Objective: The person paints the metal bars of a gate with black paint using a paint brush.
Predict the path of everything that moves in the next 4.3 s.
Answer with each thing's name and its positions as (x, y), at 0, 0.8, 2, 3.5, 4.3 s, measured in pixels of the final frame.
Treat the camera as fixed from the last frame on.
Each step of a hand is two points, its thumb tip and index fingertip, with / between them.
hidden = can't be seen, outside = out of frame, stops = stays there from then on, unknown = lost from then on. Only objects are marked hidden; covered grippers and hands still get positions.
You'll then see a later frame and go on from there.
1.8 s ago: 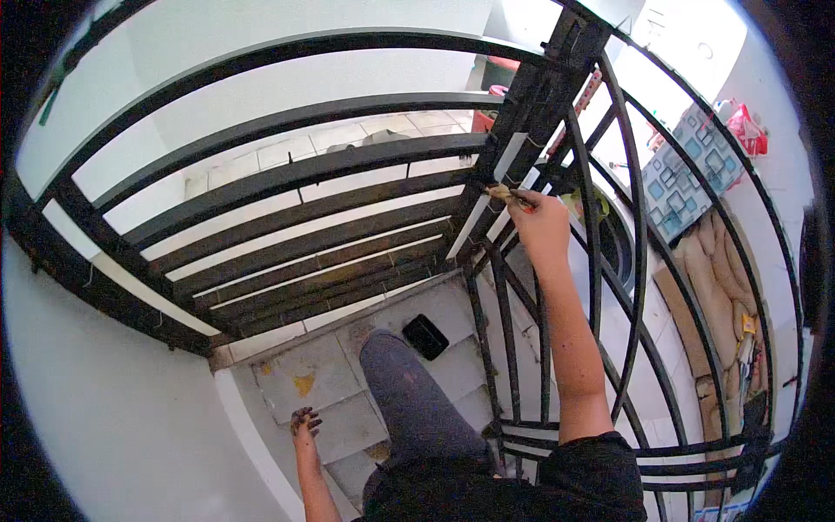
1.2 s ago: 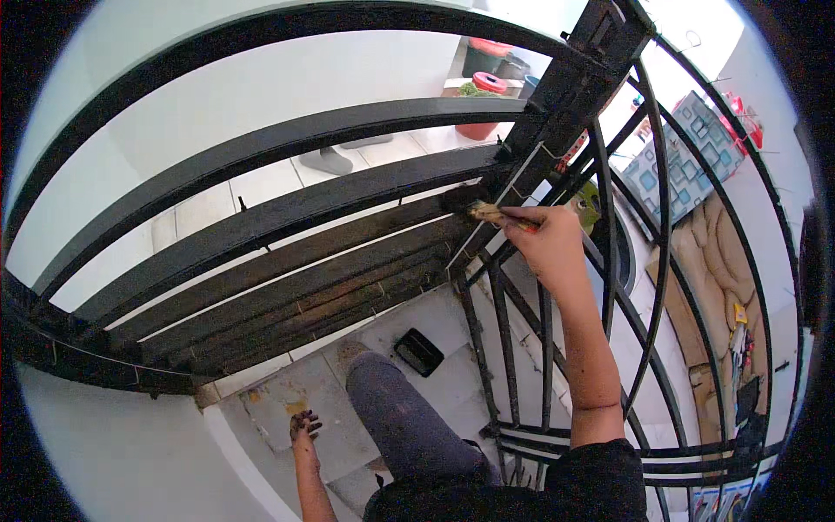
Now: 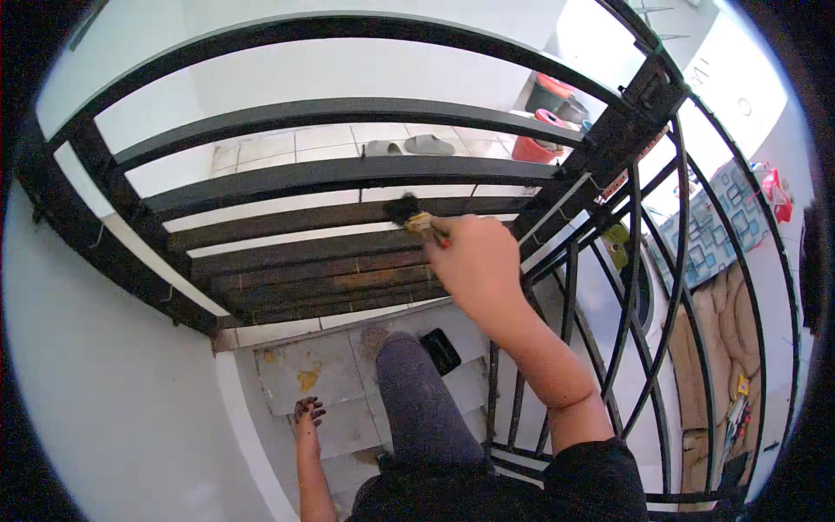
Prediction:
wooden-handled paint brush: (419, 222) (444, 220) (271, 248) (185, 277) (193, 255)
left hand: (310, 403)/(314, 399) (293, 421)/(296, 415) (292, 436)/(294, 430) (289, 454)/(290, 447) (287, 468)/(289, 462)
right hand: (437, 236)/(447, 236) (458, 230)/(462, 223) (286, 257)/(297, 247) (214, 292)/(200, 276) (214, 262)/(219, 266)

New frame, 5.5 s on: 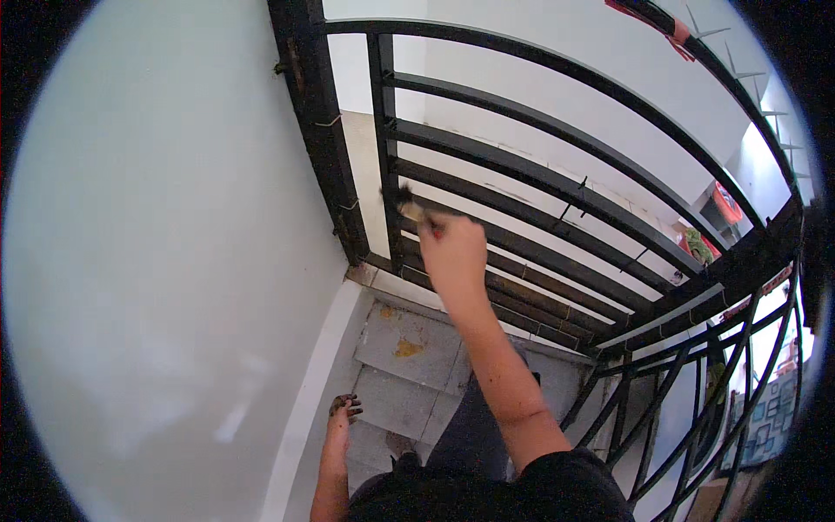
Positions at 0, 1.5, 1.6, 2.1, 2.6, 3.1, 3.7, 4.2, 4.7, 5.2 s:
wooden-handled paint brush: (411, 211) (462, 205) (497, 220) (645, 320) (636, 323) (626, 324) (644, 319) (657, 318) (650, 306) (668, 326)
left hand: (350, 400)/(355, 397) (349, 403)/(355, 400) (346, 405)/(351, 401) (347, 392)/(353, 389) (357, 388)/(362, 386) (382, 385)/(386, 384) (523, 373)/(520, 350) (516, 367)/(524, 345) (517, 357)/(519, 337) (526, 363)/(527, 352)
right hand: (423, 219)/(423, 218) (462, 220)/(470, 212) (505, 236)/(513, 231) (644, 332)/(646, 339) (634, 330)/(637, 328) (634, 329)/(639, 333) (644, 325)/(648, 321) (654, 322)/(657, 326) (653, 307)/(659, 312) (674, 326)/(678, 338)

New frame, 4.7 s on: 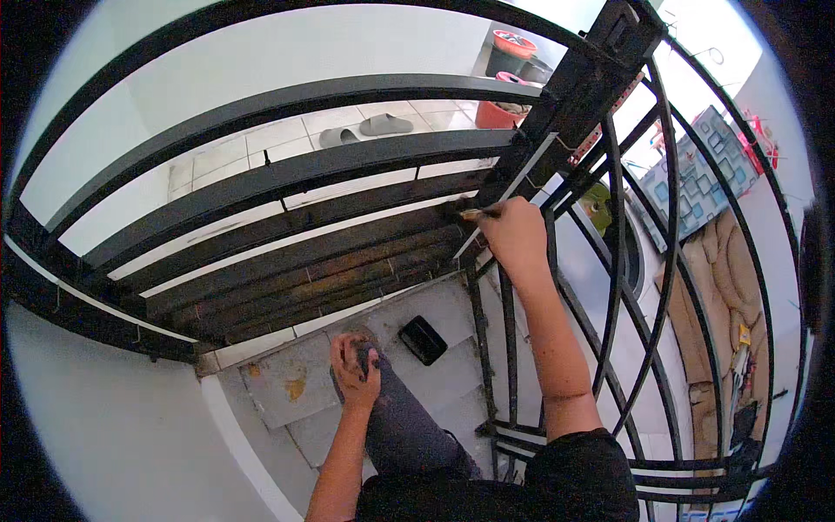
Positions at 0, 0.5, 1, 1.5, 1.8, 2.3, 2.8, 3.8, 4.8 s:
wooden-handled paint brush: (471, 214) (509, 220) (493, 206) (473, 215) (459, 219) (406, 238) (423, 230) (311, 268) (363, 247)
left hand: (372, 353)/(357, 338) (384, 354)/(375, 345) (383, 357)/(378, 349) (378, 356)/(375, 351) (377, 356)/(373, 352) (383, 359)/(375, 349) (371, 359)/(365, 352) (358, 365)/(347, 360) (383, 359)/(371, 348)
right hand: (474, 215)/(488, 213) (516, 218)/(530, 224) (501, 206)/(520, 209) (490, 211)/(506, 212) (479, 216)/(492, 214) (413, 239)/(428, 239) (427, 231)/(454, 232) (318, 272)/(337, 270) (373, 245)/(390, 243)

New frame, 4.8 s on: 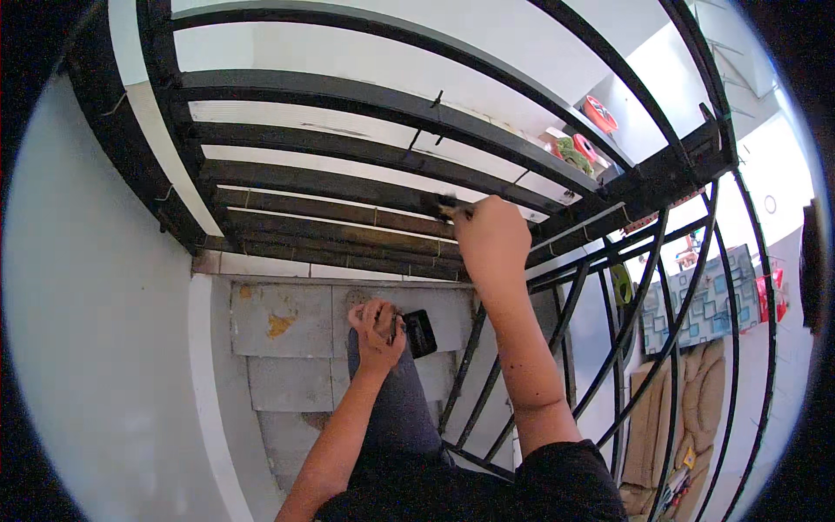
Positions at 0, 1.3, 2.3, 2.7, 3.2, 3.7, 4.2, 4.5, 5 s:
wooden-handled paint brush: (450, 210) (386, 207) (255, 195) (203, 184) (230, 199) (330, 206) (345, 214) (297, 202) (516, 254)
left hand: (396, 324)/(391, 309) (386, 326)/(380, 311) (375, 322)/(366, 312) (358, 323)/(345, 310) (352, 325)/(340, 313) (341, 327)/(334, 319) (342, 324)/(339, 320) (323, 323)/(318, 313) (344, 313)/(341, 307)
right hand: (461, 212)/(473, 218) (396, 211)/(408, 221) (261, 189)/(273, 190) (207, 179)/(229, 174) (261, 227)/(251, 209) (364, 241)/(342, 212) (370, 249)/(354, 221) (326, 232)/(319, 205) (515, 283)/(527, 261)

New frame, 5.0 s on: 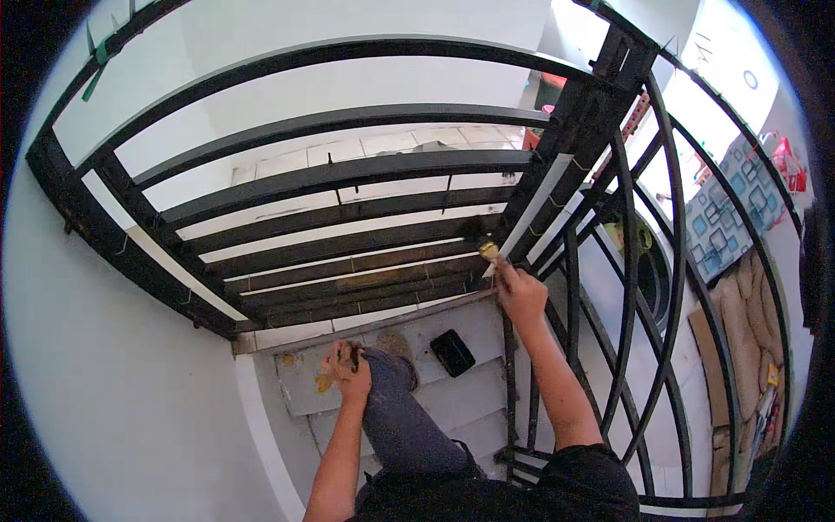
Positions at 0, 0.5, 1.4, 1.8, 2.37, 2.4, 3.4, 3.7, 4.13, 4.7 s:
wooden-handled paint brush: (488, 251) (407, 273) (359, 351) (359, 353) (348, 362) (347, 362) (354, 379) (349, 374) (365, 371) (427, 370)
left hand: (360, 353)/(356, 349) (367, 357)/(361, 350) (365, 373)/(372, 366) (373, 376)/(367, 367) (366, 382)/(364, 374) (365, 382)/(362, 374) (367, 393)/(362, 381) (364, 396)/(363, 383) (363, 395)/(364, 385) (414, 404)/(406, 383)
right hand: (500, 277)/(500, 254) (423, 292)/(431, 278) (380, 373)/(381, 370) (384, 382)/(378, 384) (376, 385)/(377, 389) (375, 386)/(376, 389) (368, 399)/(371, 394) (367, 404)/(369, 394) (370, 399)/(370, 384) (417, 380)/(407, 387)

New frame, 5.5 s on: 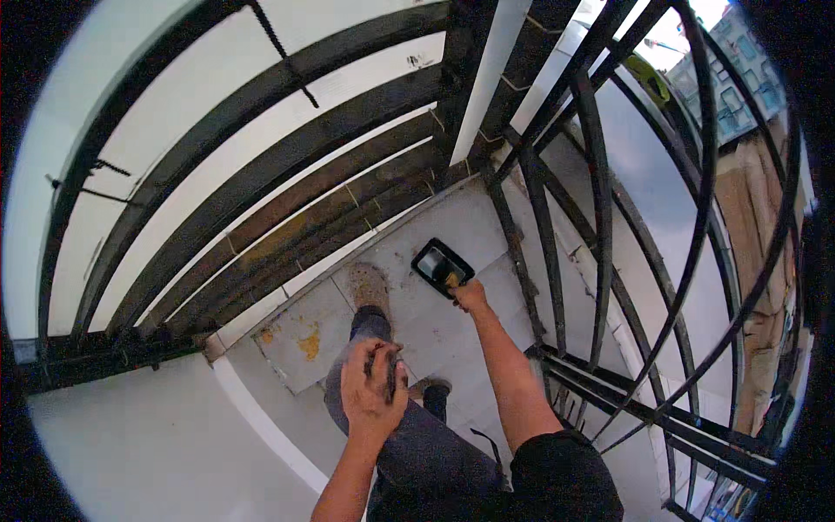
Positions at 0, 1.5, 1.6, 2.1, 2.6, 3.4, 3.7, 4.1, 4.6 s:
wooden-handled paint brush: (451, 281) (428, 278) (424, 282) (414, 286) (420, 297) (455, 213) (423, 180) (429, 174) (379, 188)
black plastic paint tray: (441, 266) (441, 266) (418, 274) (411, 288) (402, 301) stops
left hand: (398, 366)/(392, 350) (387, 364)/(385, 355) (391, 363)/(388, 354) (389, 365)/(385, 353) (376, 356)/(370, 346) (336, 348)/(339, 346) stops
right hand: (447, 289)/(456, 293) (424, 275)/(434, 278) (427, 276)/(438, 279) (406, 286)/(419, 287) (425, 292)/(429, 298) (481, 248)/(483, 255) (434, 220)/(452, 209) (434, 216)/(453, 203) (407, 207)/(433, 199)

